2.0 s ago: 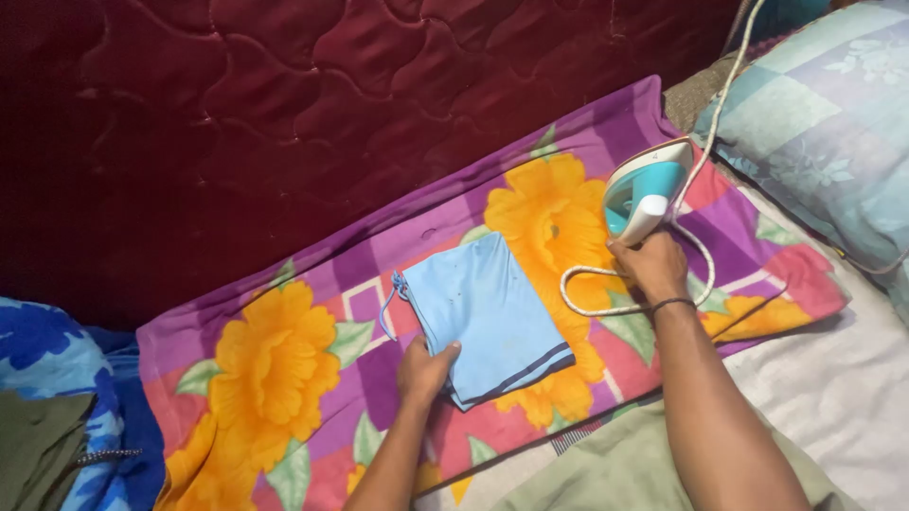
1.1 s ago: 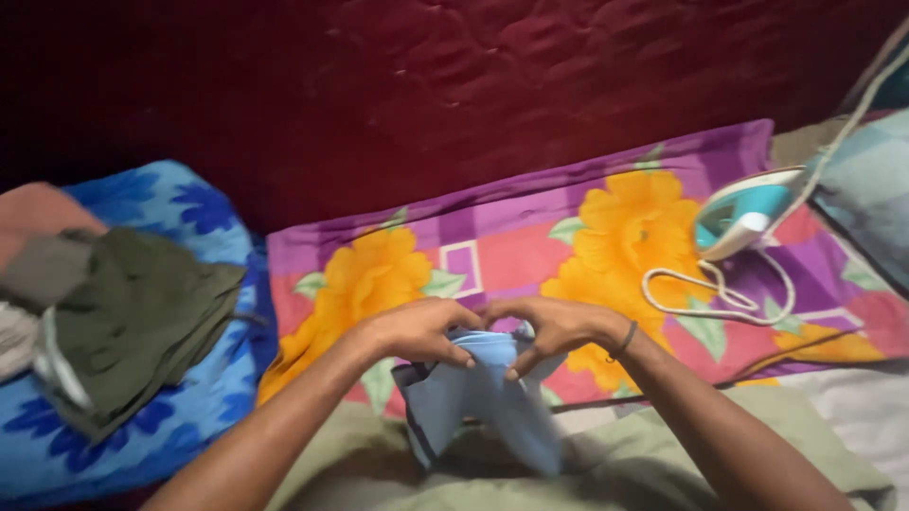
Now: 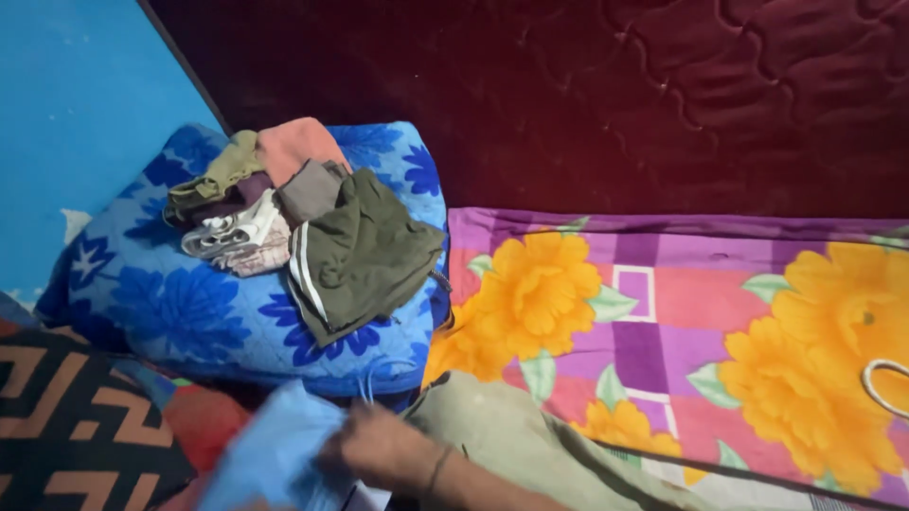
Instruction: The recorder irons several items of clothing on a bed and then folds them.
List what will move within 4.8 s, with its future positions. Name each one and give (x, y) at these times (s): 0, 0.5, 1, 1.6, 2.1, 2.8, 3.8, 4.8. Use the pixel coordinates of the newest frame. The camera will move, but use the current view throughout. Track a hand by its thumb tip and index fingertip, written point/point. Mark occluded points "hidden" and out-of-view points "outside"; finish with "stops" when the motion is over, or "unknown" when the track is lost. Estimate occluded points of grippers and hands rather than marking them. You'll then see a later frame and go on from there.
light blue shorts: (281, 454) (372, 456) (372, 456) (372, 456) (372, 456) hidden hidden hidden
olive green shorts with white stripes: (362, 255) (362, 255) (358, 242) (570, 307) (673, 306) outside outside (674, 374)
left hand: outside/(235, 470) (367, 364)/(356, 338) (376, 282)/(365, 268) (591, 241)/(593, 224) (643, 212)/(638, 201) outside/(902, 51) (741, 250)/(730, 255) (586, 280)/(578, 262)
right hand: (354, 460)/(340, 458) (433, 435)/(399, 385) (555, 380)/(540, 357) (576, 337)/(597, 296) (733, 324)/(744, 279) outside (846, 103)/(841, 93) (759, 283)/(757, 245)

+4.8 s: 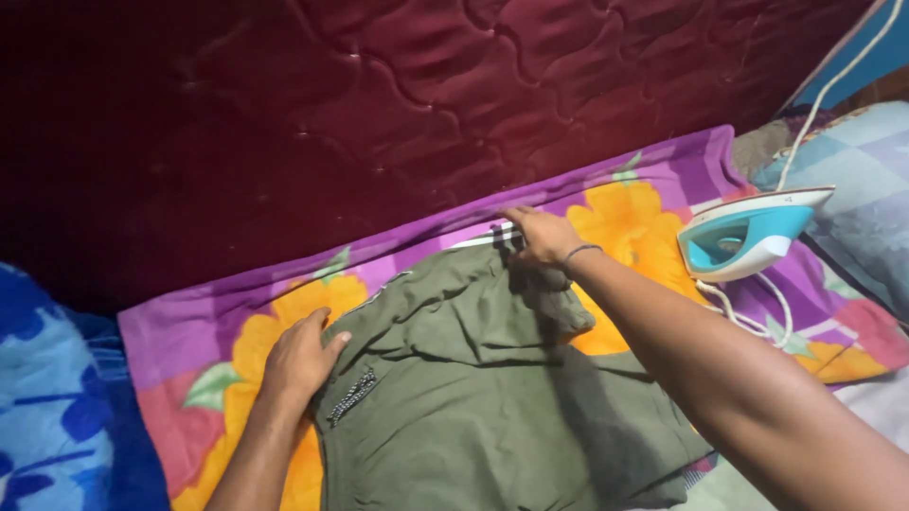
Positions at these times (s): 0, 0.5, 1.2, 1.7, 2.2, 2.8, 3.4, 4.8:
olive green shorts with white stripes: (476, 390) (461, 354) (490, 363) (498, 334) (501, 346) (479, 375) (470, 367) (403, 365)
teal and white iron: (746, 236) (746, 236) (746, 236) (746, 236) (746, 236) (746, 236) (752, 227) (405, 484)
left hand: (338, 333)/(320, 309) (289, 294)/(279, 281) (489, 337)/(515, 314) (466, 262)/(472, 254) (470, 275)/(486, 249) (389, 479)/(367, 472) (386, 479)/(356, 384) (391, 423)/(388, 369)
right hand: (514, 252)/(498, 209) (491, 187)/(484, 161) (602, 352)/(590, 323) (613, 269)/(608, 248) (586, 332)/(580, 311) (629, 428)/(613, 423) (705, 253)/(712, 242) (406, 416)/(411, 416)

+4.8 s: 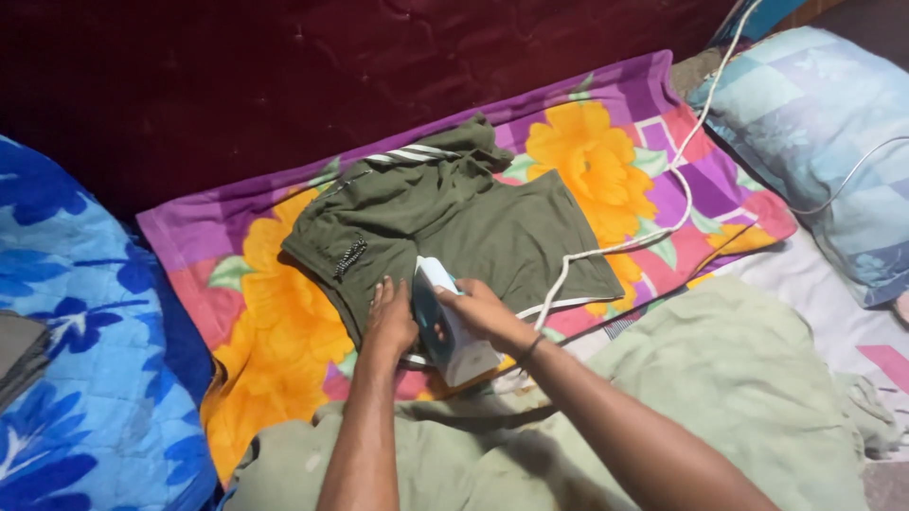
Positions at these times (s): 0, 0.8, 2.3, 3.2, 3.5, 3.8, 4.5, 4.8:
teal and white iron: (449, 322) (440, 301) (447, 299) (447, 297) (459, 328) (447, 300) (464, 320) (452, 302)
right hand: (437, 286)/(436, 294) (434, 269)/(438, 243) (441, 272)/(444, 245) (442, 265)/(445, 239) (454, 295)/(456, 264) (443, 270)/(448, 244) (456, 286)/(458, 257) (445, 272)/(449, 244)

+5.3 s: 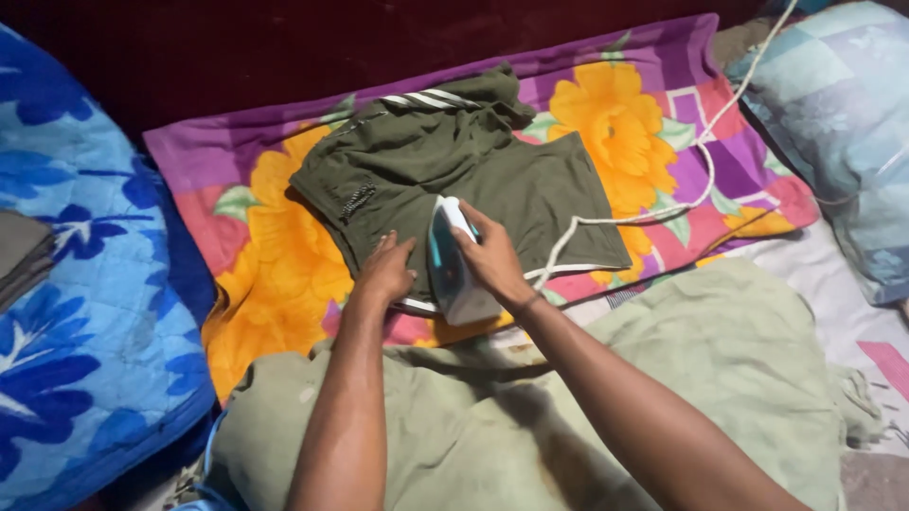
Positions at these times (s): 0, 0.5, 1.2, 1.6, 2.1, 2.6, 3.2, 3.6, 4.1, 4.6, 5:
teal and white iron: (457, 261) (457, 262) (459, 281) (461, 276) (462, 283) (463, 282) (467, 283) (468, 288) (476, 291) (469, 273) (464, 257)
left hand: (414, 274)/(411, 236) (415, 274)/(409, 237) (414, 266)/(397, 233) (412, 260)/(394, 239) (420, 268)/(384, 221) (425, 285)/(416, 238) (421, 284)/(420, 237) (426, 286)/(422, 240) (424, 283)/(419, 237) (422, 280)/(418, 237) (428, 286)/(427, 246)
right hand: (455, 232)/(462, 204) (452, 231)/(459, 204) (455, 246)/(459, 218) (458, 248)/(463, 218) (458, 251)/(463, 222) (459, 253)/(463, 223) (465, 249)/(467, 221) (466, 256)/(471, 227) (471, 259)/(475, 231) (464, 245)/(470, 217) (461, 236)/(465, 209)

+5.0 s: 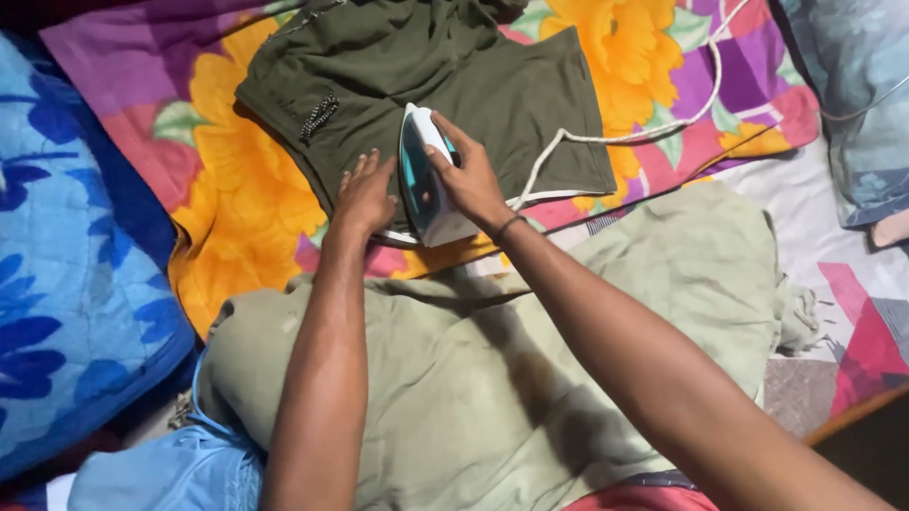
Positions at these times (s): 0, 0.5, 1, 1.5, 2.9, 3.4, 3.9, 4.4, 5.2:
teal and white iron: (432, 175) (436, 183) (438, 182) (435, 190) (444, 194) (439, 194) (438, 197) (438, 192) (433, 182)
left hand: (393, 201)/(391, 155) (394, 189)/(397, 153) (394, 182)/(396, 148) (398, 175)/(395, 148) (402, 172)/(397, 144) (415, 182)/(397, 147) (416, 186)/(395, 137) (418, 179)/(404, 144) (418, 174)/(403, 148)
right hand: (429, 150)/(433, 115) (434, 161)/(436, 128) (436, 167)/(441, 130) (436, 171)/(440, 134) (441, 168)/(445, 132) (437, 166)/(440, 131) (437, 170)/(442, 134) (437, 165)/(442, 128) (432, 151)/(440, 116)

